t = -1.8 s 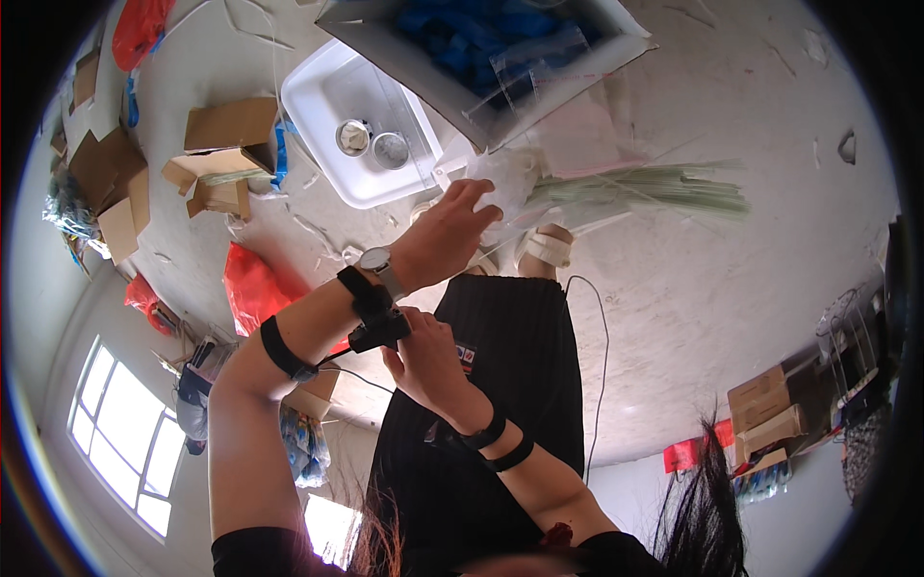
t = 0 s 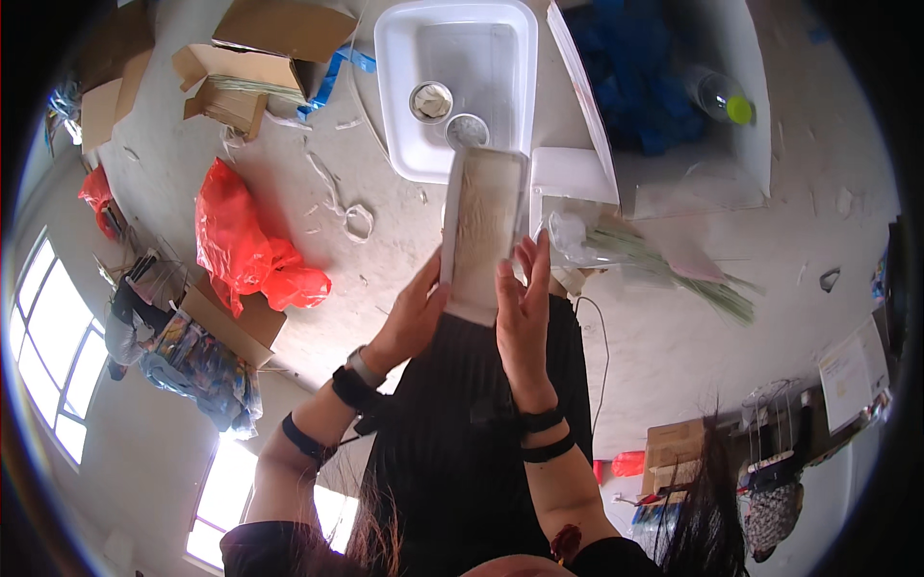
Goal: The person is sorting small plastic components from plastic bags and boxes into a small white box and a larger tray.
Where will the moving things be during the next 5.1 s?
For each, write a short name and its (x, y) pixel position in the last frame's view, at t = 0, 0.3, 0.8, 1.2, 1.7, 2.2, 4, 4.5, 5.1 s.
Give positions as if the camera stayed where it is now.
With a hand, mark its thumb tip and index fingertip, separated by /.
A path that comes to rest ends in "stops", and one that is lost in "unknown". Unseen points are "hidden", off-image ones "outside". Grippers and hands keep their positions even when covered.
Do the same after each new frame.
small white rectangular box: (484, 234) (458, 105) (456, 57) (471, 37) (471, 37) (471, 37) (471, 37) (434, 53) (762, 158)
large white plastic tray: (456, 87) (456, 87) (456, 87) (456, 87) (456, 87) (456, 87) (444, 85) (415, 101) (482, 176)
left hand: (444, 290)/(446, 246) (436, 159)/(441, 130) (470, 95)/(476, 81) (500, 97)/(489, 79) (708, 106)/(726, 77) (714, 117)/(729, 95) (458, 157)/(457, 155) (391, 184)/(389, 171) (362, 401)/(373, 354)
right hand: (503, 265)/(536, 229) (505, 260)/(532, 226) (501, 265)/(525, 229) (500, 269)/(518, 232) (512, 278)/(530, 240) (520, 270)/(540, 235) (502, 283)/(518, 247) (483, 272)/(500, 237) (485, 445)/(532, 355)

